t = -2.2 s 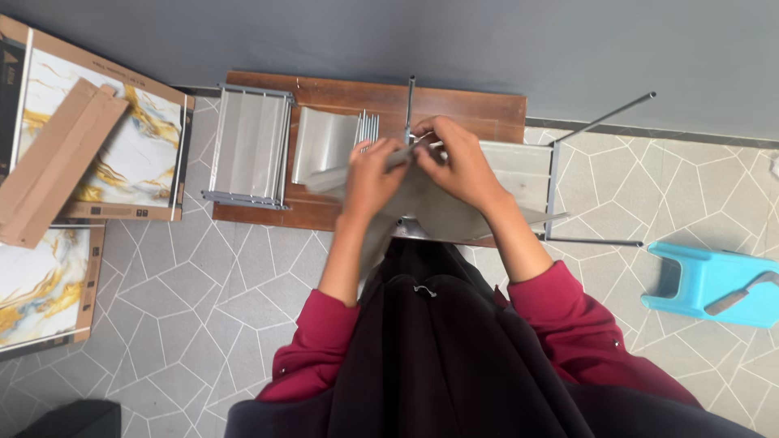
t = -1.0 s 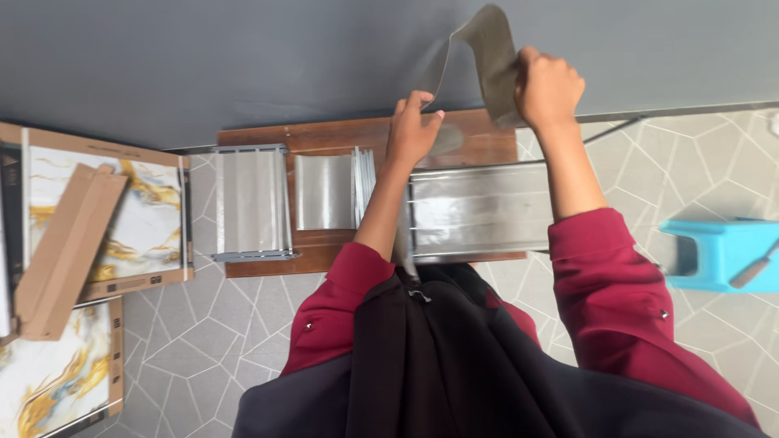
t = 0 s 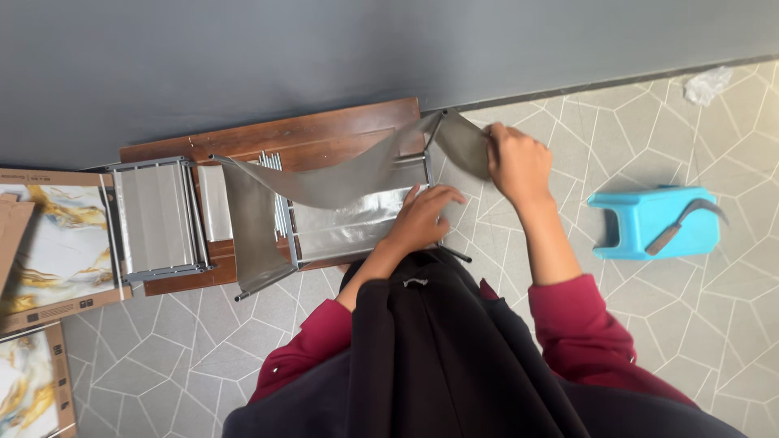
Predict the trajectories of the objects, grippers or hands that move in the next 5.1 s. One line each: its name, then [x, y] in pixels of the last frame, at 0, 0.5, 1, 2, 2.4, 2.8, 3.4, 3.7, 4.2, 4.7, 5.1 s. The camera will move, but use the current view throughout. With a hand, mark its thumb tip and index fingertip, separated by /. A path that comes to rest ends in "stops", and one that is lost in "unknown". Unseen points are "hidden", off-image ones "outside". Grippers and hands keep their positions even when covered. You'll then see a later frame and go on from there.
grey fabric cover sheet: [341, 180] [334, 143] [349, 148] [366, 143] [358, 143] [353, 150] [356, 150] [358, 149] [359, 153] [361, 149] [352, 143]
left hand: [441, 222]/[461, 202] [477, 239]/[459, 202] [462, 197]/[452, 188] [476, 264]/[459, 252] [476, 260]/[462, 246] [474, 258]/[460, 246] [458, 254]/[455, 244] [446, 260]/[445, 247] [442, 265]/[442, 249] [433, 262]/[434, 245] [429, 253]/[434, 241]
right hand: [489, 141]/[489, 135] [474, 185]/[481, 175] [444, 255]/[455, 245] [481, 238]/[489, 246] [473, 248]/[483, 253] [467, 259]/[478, 259] [456, 263]/[467, 266] [449, 262]/[459, 266] [448, 259]/[454, 261] [442, 250]/[446, 249] [434, 239]/[429, 238]

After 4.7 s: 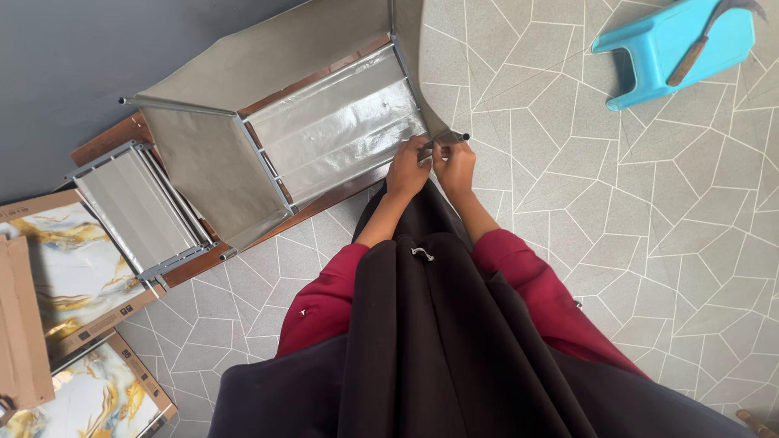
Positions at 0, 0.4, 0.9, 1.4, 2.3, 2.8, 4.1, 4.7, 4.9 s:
grey fabric cover sheet: [298, 49] [70, 208] stops
grey fabric shelf panel with plastic ends: [136, 211] [136, 211] [136, 211] [136, 211] [132, 214] [166, 197] [141, 171] [360, 113] [352, 102]
left hand: [428, 162]/[424, 142] [421, 152]/[423, 138] [333, 168]/[335, 163] [259, 271]/[263, 266] [145, 257]/[143, 253] [164, 252]/[154, 251] outside [209, 196]/[219, 165] [202, 181]/[215, 151]
right hand: [435, 145]/[439, 143] [425, 138]/[420, 139] [346, 152]/[334, 155] [261, 254]/[253, 260] [132, 239]/[133, 240] [140, 212]/[162, 206] [86, 273]/[100, 258] [303, 196]/[311, 180] [300, 180]/[305, 169]

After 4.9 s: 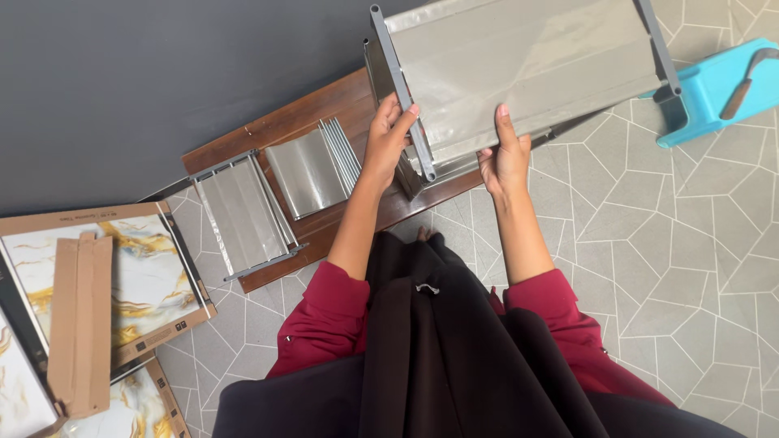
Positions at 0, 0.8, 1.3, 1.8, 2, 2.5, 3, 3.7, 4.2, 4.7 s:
grey fabric shelf panel with plastic ends: [523, 63] [520, 69] [522, 76] [519, 73] [520, 68] [517, 64] [521, 45] [517, 41] [516, 46] [518, 53]
left hand: [415, 106]/[414, 92] [411, 112]/[406, 95] [423, 148]/[441, 175] [423, 151]/[417, 133] [417, 146]/[418, 134] [412, 147]/[413, 126] [412, 134]/[416, 139] [378, 52]/[373, 42] [376, 55]/[375, 48] [380, 59]/[368, 43]
right hand: [504, 104]/[498, 103] [500, 106]/[495, 107] [500, 106]/[495, 108] [487, 125]/[479, 163] [452, 106]/[462, 132] [381, 114]/[390, 107] [376, 56]/[378, 17] [372, 52]/[371, 16] [371, 57]/[370, 23] outside/[362, 31]

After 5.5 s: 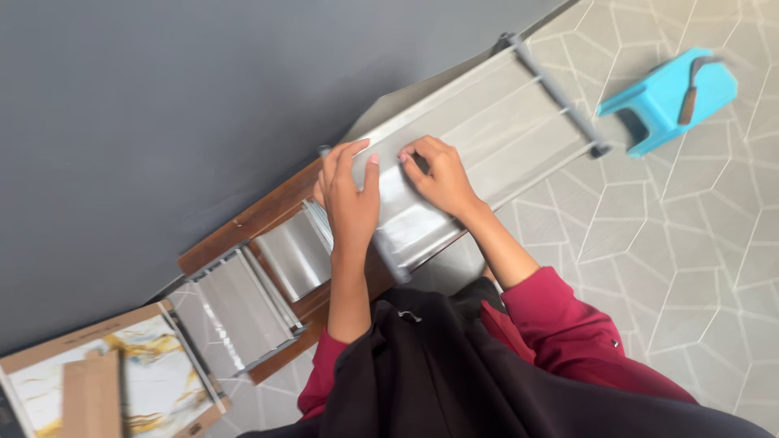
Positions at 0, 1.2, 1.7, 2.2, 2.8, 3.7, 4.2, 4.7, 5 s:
grey fabric shelf panel with plastic ends: [463, 152] [447, 150] [445, 151] [443, 153] [444, 157] [447, 159] [455, 151] stops
left hand: [375, 160]/[370, 143] [589, 159]/[574, 150] [589, 156]/[578, 152] [583, 160]/[573, 157] [614, 179]/[582, 153] [510, 42]/[490, 45] [517, 33]/[501, 34] [514, 29]/[496, 28] [514, 31]/[505, 36]
right hand: [402, 156]/[402, 154] [569, 90]/[557, 113] [565, 92]/[553, 114] [564, 81]/[560, 91] [559, 88]/[548, 115] [505, 47]/[489, 30] [500, 50]/[489, 44] [495, 54]/[483, 45] [495, 55]/[484, 44]

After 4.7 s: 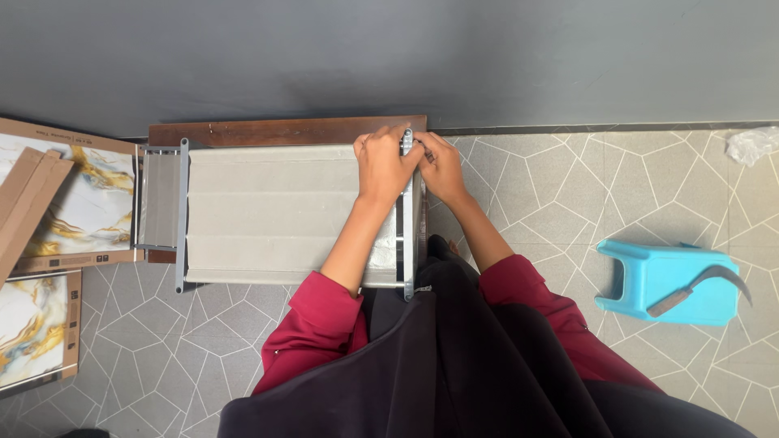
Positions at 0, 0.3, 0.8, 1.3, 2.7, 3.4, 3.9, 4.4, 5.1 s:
grey fabric shelf panel with plastic ends: [296, 215] [296, 216] [296, 214] [295, 217] [296, 217] [268, 222] [268, 222] [307, 253] [531, 420]
grey rack frame with shelves and poles: [281, 289] [281, 289] [281, 289] [281, 289] [281, 289] [281, 289] [281, 289] [311, 290] [498, 375]
left hand: [416, 144]/[407, 132] [417, 146]/[412, 144] [416, 142]/[411, 140] [420, 136]/[413, 137] [412, 129]/[413, 128] [273, 233]/[283, 228] [290, 302]/[306, 304] [309, 283]/[321, 273] [451, 375]/[465, 371]
right hand: [416, 150]/[409, 135] [418, 151]/[411, 135] [418, 150]/[414, 132] [416, 150]/[413, 139] [427, 120]/[413, 126] [287, 235]/[291, 234] [329, 291]/[312, 297] [355, 283]/[354, 267] [484, 430]/[491, 408]

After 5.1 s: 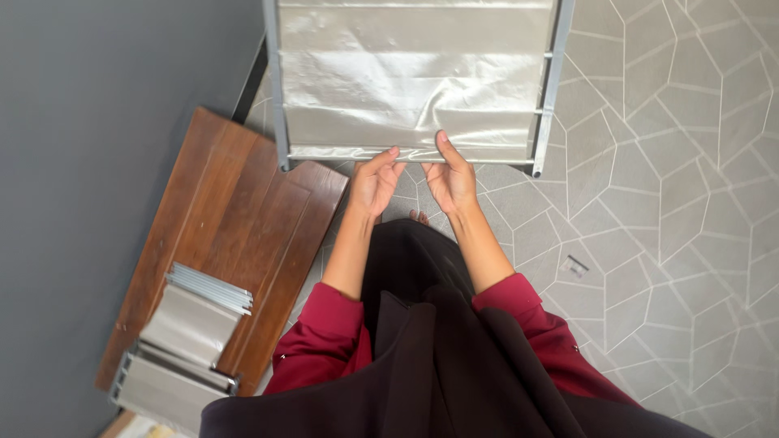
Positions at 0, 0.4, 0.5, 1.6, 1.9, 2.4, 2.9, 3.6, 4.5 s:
grey fabric shelf panel with plastic ends: [414, 67] [485, 131] [495, 131] [508, 99] [503, 112] [503, 112] [503, 112] [503, 112] hidden
grey rack frame with shelves and poles: [414, 109] [472, 158] [481, 157] [488, 135] [481, 141] stops
left hand: [394, 151]/[397, 138] [448, 179]/[453, 170] [457, 177]/[462, 169] [472, 143]/[473, 141] [473, 153]/[474, 152] [388, 167]/[388, 157] [264, 339]/[262, 332] [262, 324]/[263, 320] [253, 324]/[241, 317]
right hand: [442, 134]/[434, 125] [487, 177]/[478, 172] [496, 174]/[488, 170] [504, 141]/[503, 141] [490, 148]/[483, 152] [388, 148]/[376, 143] [254, 337]/[248, 338] [270, 300]/[276, 299] [243, 301]/[246, 296]

